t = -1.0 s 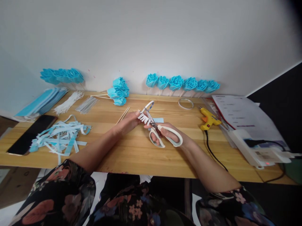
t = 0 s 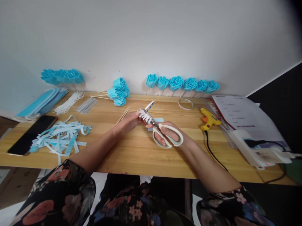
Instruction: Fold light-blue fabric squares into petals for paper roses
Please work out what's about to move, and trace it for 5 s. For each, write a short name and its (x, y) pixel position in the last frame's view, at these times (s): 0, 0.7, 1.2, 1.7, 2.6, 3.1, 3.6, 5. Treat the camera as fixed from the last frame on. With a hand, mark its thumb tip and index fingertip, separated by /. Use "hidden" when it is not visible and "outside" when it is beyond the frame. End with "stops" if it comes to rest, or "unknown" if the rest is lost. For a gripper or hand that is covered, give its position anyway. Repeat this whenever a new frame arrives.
white-handled scissors: (160, 129) (163, 130) (183, 121) (245, 143) (186, 139) (181, 139) (178, 146) (178, 146)
thin white tape roll: (148, 108) (149, 108) (156, 105) (192, 102) (186, 103) stops
stack of light-blue fabric squares: (159, 121) (159, 121) (159, 121) (159, 121) (159, 121) (159, 121) (156, 125) (152, 142)
left hand: (139, 112)/(145, 118) (141, 112)/(141, 118) (151, 110)/(149, 116) (192, 109)/(191, 111) outside unknown
right hand: (160, 128)/(147, 128) (162, 128)/(148, 127) (171, 127)/(166, 105) (259, 142)/(231, 132) (192, 137)/(185, 134) (187, 134)/(183, 133) (160, 121)/(157, 122) (151, 134)/(154, 136)

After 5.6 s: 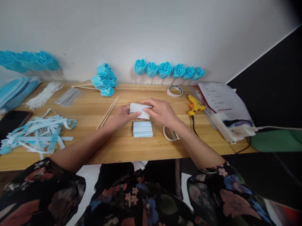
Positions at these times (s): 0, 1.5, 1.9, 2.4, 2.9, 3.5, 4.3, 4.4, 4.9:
single light-blue fabric square: (140, 111) (137, 106) (136, 104) (137, 104) (137, 105) (142, 101) (137, 103) stops
left hand: (142, 113)/(142, 110) (138, 108)/(138, 110) (135, 105)/(137, 105) (136, 105)/(140, 106) (137, 109)/(138, 101) (138, 108)/(139, 102) (138, 107)/(135, 113) (138, 107)/(135, 114) (138, 109)/(136, 117)
right hand: (145, 109)/(140, 104) (149, 105)/(144, 98) (143, 108)/(143, 106) (145, 106)/(146, 108) (142, 110)/(143, 97) (143, 109)/(142, 94) (145, 110)/(137, 110) (143, 111)/(139, 113) (142, 109)/(143, 109)

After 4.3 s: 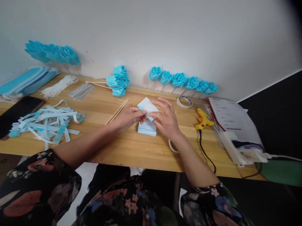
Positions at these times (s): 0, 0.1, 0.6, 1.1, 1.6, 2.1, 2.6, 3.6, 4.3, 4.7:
single light-blue fabric square: (148, 108) (148, 108) (147, 108) (149, 109) (152, 109) (152, 110) (152, 111) (147, 118) (148, 117) (149, 116)
right hand: (154, 116)/(146, 115) (152, 117)/(148, 118) (152, 114)/(153, 114) (152, 113)/(153, 106) (150, 115)/(151, 104) (151, 115)/(151, 103) (151, 114)/(150, 105) (153, 117)/(148, 117) (154, 112)/(150, 113) (150, 116)/(149, 118)

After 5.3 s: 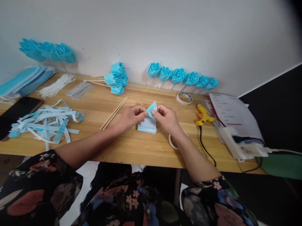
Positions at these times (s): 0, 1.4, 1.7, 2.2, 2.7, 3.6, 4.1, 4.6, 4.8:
right hand: (151, 111)/(154, 116) (152, 110)/(151, 105) (151, 111)/(151, 113) (153, 109)/(154, 113) (153, 109)/(154, 113) (155, 109)/(156, 113) (153, 110)/(152, 113) (156, 111)/(151, 102) (152, 114)/(147, 111)

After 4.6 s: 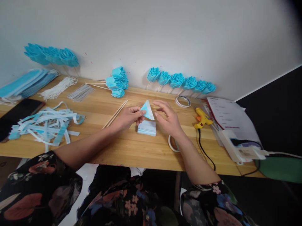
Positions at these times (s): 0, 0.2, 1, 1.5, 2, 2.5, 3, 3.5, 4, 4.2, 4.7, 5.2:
single light-blue fabric square: (147, 110) (147, 110) (148, 112) (148, 113) (148, 119) (149, 118) (147, 116) stops
left hand: (147, 112)/(143, 117) (147, 112)/(143, 118) (149, 115)/(143, 120) (150, 116)/(143, 121) (151, 120)/(145, 124) (151, 118)/(146, 122) (148, 115)/(144, 119) stops
right hand: (155, 113)/(151, 104) (152, 117)/(147, 114) (150, 115)/(150, 105) (149, 116)/(147, 109) (151, 116)/(148, 116) (155, 115)/(146, 116) (156, 109)/(149, 109) (149, 117)/(150, 117) stops

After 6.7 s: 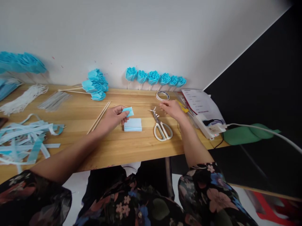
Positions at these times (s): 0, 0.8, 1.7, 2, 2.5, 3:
small white tape strip: (155, 109) (156, 107) (133, 111) (133, 112) (131, 112) (131, 110)
right hand: (160, 105)/(158, 106) (156, 105)/(156, 107) (136, 113)/(133, 112) (136, 113)/(132, 112) (136, 114)/(131, 113) (134, 114)/(130, 114)

